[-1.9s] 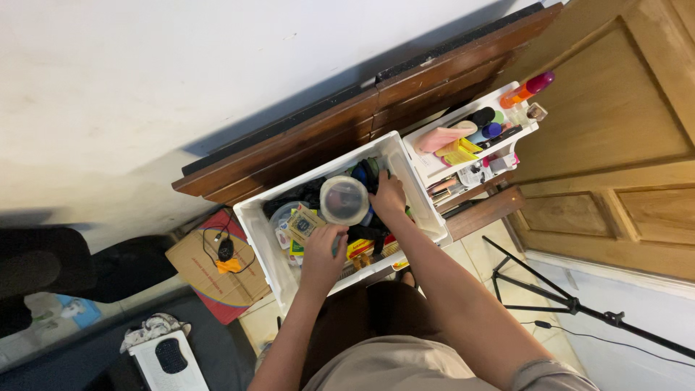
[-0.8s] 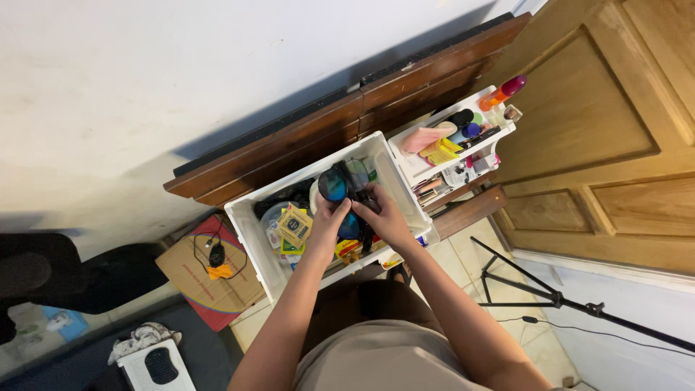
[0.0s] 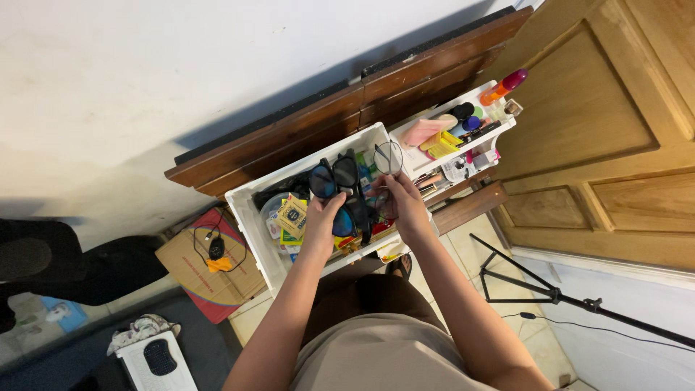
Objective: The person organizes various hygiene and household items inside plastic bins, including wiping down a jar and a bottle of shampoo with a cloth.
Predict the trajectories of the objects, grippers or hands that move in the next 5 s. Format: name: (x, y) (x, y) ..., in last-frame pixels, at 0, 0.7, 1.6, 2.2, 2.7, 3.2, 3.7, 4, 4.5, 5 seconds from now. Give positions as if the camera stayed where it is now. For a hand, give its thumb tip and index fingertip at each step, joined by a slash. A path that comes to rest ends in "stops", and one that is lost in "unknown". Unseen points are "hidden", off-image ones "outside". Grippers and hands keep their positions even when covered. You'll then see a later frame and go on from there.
sunglasses with blue-green mirrored lenses: (331, 201) (332, 196) (345, 210) (334, 216) (326, 229) (343, 221) (363, 216) (383, 210) (404, 209) (409, 200)
black sunglasses: (352, 192) (374, 186) (361, 201) (349, 204) (342, 218) (360, 213) (379, 207) (404, 205) (427, 204) (429, 183)
clear thin-framed eyeglasses: (388, 180) (397, 177) (377, 188) (364, 201) (359, 216) (379, 214) (401, 207) (423, 205) (449, 229) (454, 185)
white tissue: hidden hidden hidden hidden (428, 218) (416, 224) (421, 218) (472, 197) (459, 198) (459, 229)
left hand: (342, 195)/(341, 190) (345, 191)/(343, 188) (370, 209)/(364, 193) (356, 215)/(350, 200) (350, 229)/(345, 213) (369, 223)/(364, 207) (390, 217)/(386, 203) (413, 219)/(405, 198) (435, 224)/(433, 204) (440, 207)/(434, 187)
right hand: (389, 177)/(380, 178) (380, 189)/(385, 171) (384, 187)/(373, 183) (447, 199)/(445, 202) (394, 230)/(392, 214) (405, 243)/(406, 230) (417, 218)/(427, 216) (473, 202)/(482, 190) (472, 212)/(456, 192) (463, 230)/(463, 218)

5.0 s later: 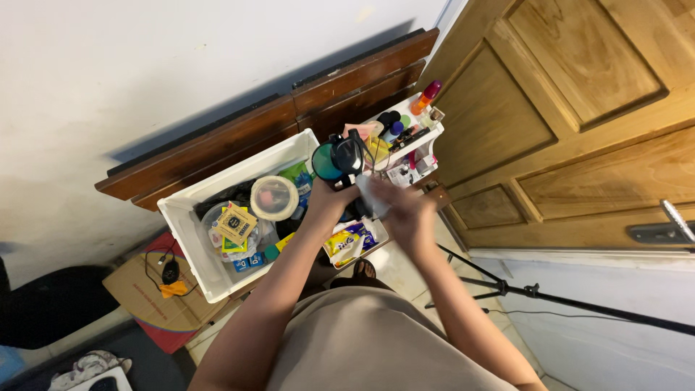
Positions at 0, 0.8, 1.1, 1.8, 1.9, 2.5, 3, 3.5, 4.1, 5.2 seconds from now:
sunglasses with blue-green mirrored lenses: (336, 181) (356, 193) (357, 195) (361, 206) (361, 202) (344, 184) (340, 186) (342, 187) (341, 187) (356, 189)
black sunglasses: (351, 165) (374, 214) (374, 221) (373, 228) (379, 202) (362, 177) (353, 169) (355, 173) (352, 167) (377, 204)
clear thin-framed eyeglasses: (371, 165) (390, 220) (389, 223) (385, 231) (392, 219) (380, 186) (370, 161) hidden hidden hidden
white tissue: (372, 195) (367, 165) (360, 169) (354, 178) (392, 144) (428, 166) (394, 187) (403, 176) (390, 175) (363, 172)
left hand: (361, 184)/(356, 169) (379, 204)/(377, 185) (378, 209)/(376, 185) (381, 219)/(379, 200) (381, 220)/(381, 200) (372, 191)/(368, 174) (368, 181)/(369, 172) (357, 171)/(360, 163) (362, 173)/(367, 165) (378, 185)/(375, 172)
right hand: (376, 197)/(373, 185) (389, 177)/(372, 161) (384, 187)/(367, 169) (365, 187)/(359, 178) (399, 154)/(397, 142) (433, 170)/(435, 146) (399, 192)/(396, 179) (412, 179)/(411, 169) (399, 178)/(405, 164) (386, 175)/(375, 162)

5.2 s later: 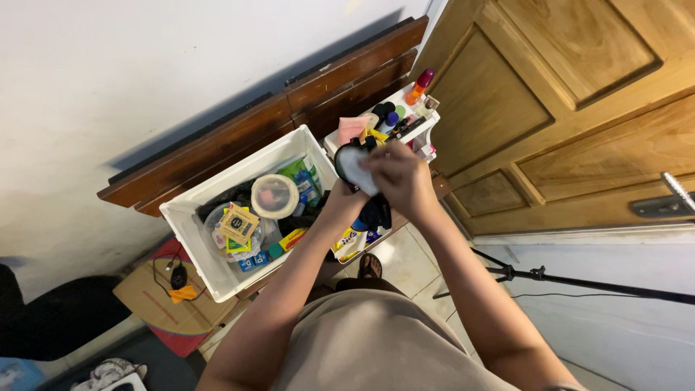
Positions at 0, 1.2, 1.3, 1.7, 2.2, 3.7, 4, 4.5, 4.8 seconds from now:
sunglasses with blue-green mirrored lenses: (353, 187) (330, 178) (325, 175) (337, 172) (337, 172) (337, 175) (341, 175) (354, 190) (353, 191)
black sunglasses: (375, 201) (340, 156) (334, 151) (359, 148) (397, 150) (360, 168) stops
clear thin-framed eyeglasses: hidden hidden hidden hidden (348, 143) (347, 154) (350, 153) (349, 156) (349, 159)
white tissue: (358, 169) (357, 193) (352, 187) (375, 174) (406, 180) (360, 200) (359, 203) (362, 165) (361, 172)
left hand: (375, 181)/(371, 169) (345, 156)/(350, 158) (345, 153)/(347, 156) (348, 152)/(351, 149) (344, 152)/(347, 143) (339, 150)/(356, 160) (349, 152)/(362, 161) (371, 184)/(377, 179) (370, 187)/(375, 182)
right hand: (382, 172)/(370, 159) (372, 203)/(358, 190) (369, 201)/(355, 185) (372, 188)/(380, 164) (421, 163)/(405, 156) (362, 219)/(354, 205) (369, 207)/(364, 198) (368, 177)/(363, 164) (371, 179)/(370, 171)

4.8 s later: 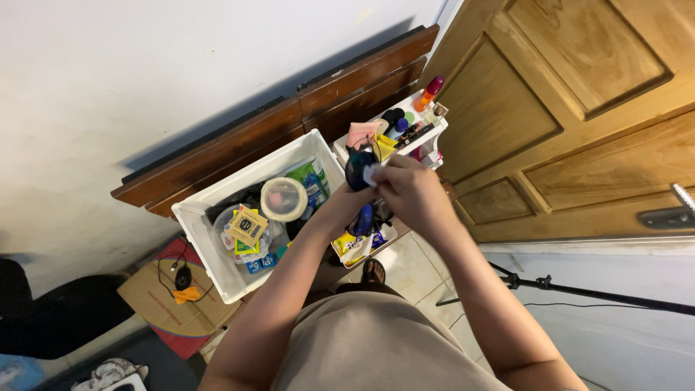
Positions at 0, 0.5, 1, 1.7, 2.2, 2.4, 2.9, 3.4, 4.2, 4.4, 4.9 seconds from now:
sunglasses with blue-green mirrored lenses: (362, 193) (349, 186) (342, 183) (355, 187) (358, 181) (377, 194) (389, 202) (407, 209) (413, 217) (404, 219) (397, 230)
black sunglasses: (370, 173) (370, 175) (371, 176) (376, 172) (379, 169) (400, 197) (409, 202) (417, 205) (421, 212) (421, 206) (414, 215)
clear thin-framed eyeglasses: (358, 161) (358, 164) (351, 163) (362, 150) (378, 164) (384, 169) (396, 179) hidden hidden hidden hidden
white tissue: (371, 174) (409, 154) (397, 174) (376, 177) (396, 172) (401, 138) (412, 218) (438, 242) (430, 230) (431, 229) hidden
left hand: (379, 189)/(383, 184) (362, 173)/(370, 170) (349, 158)/(359, 158) (364, 162)/(375, 159) (375, 163)/(381, 162) (398, 183)/(401, 178) (403, 188)/(403, 185) (418, 196)/(418, 196) (421, 209)/(418, 211) (411, 209)/(408, 210) (400, 221)/(399, 225)
right hand: (381, 181)/(380, 173) (410, 149)/(407, 138) (400, 173)/(396, 167) (382, 193)/(377, 179) (403, 187)/(399, 175) (410, 139)/(408, 127) (403, 209)/(403, 199) (428, 216)/(417, 215) (427, 227)/(425, 227) (430, 218)/(430, 216) (420, 222)/(421, 222)

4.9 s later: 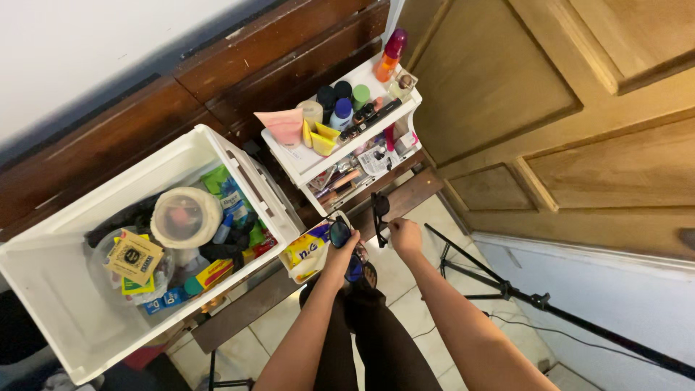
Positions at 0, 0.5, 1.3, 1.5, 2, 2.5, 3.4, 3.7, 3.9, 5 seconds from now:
sunglasses with blue-green mirrored lenses: (345, 251) (351, 244) (358, 244) (357, 245) (365, 241) (366, 234) (358, 212) stops
black sunglasses: (380, 218) (364, 217) (365, 214) (365, 214) (365, 214) (365, 214) hidden hidden hidden hidden
white tissue: hidden hidden (387, 237) (394, 229) (392, 238) (389, 248) (372, 231) (327, 254) (274, 274) (150, 271)
left hand: (356, 232)/(357, 236) (363, 231)/(364, 232) (367, 228)/(364, 229) (369, 231)/(365, 235) (367, 231)/(365, 230) (370, 225)/(365, 223) (348, 241)/(352, 234) (293, 255)/(299, 248) (231, 269)/(239, 261) (97, 290)/(97, 275)
right hand: (389, 225)/(391, 224) (374, 224)/(375, 222) (387, 226)/(385, 227) (389, 214)/(391, 214) (388, 217)/(396, 213) (379, 246)/(380, 240) (377, 221)/(374, 213) (328, 249)/(326, 231) (277, 269)/(274, 246) (138, 247)/(135, 247)

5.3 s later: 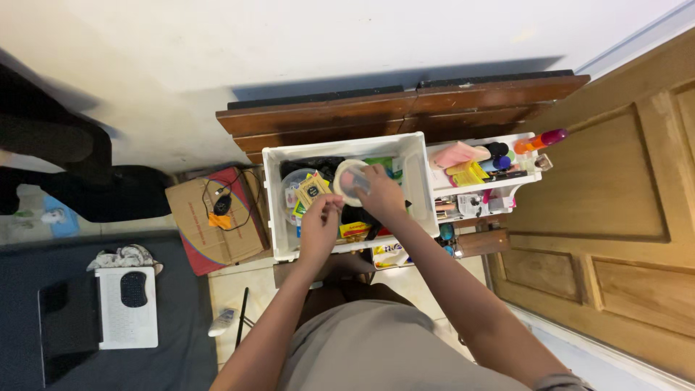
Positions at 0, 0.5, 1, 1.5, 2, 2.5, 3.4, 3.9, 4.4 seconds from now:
left hand: (336, 209)/(340, 200) (323, 222)/(328, 220) (317, 220)/(321, 217) (303, 205)/(301, 194) (323, 200)/(316, 193) (313, 205)/(300, 183) (330, 201)/(327, 186) (347, 208)/(344, 189) (343, 210)/(338, 189)
right hand: (356, 191)/(363, 169) (334, 198)/(340, 168) (316, 203)/(312, 166) (322, 189)/(317, 176) (320, 188)/(317, 177) (321, 193)/(321, 190) (345, 194)/(361, 160) (347, 201)/(350, 162) (357, 202)/(362, 157)

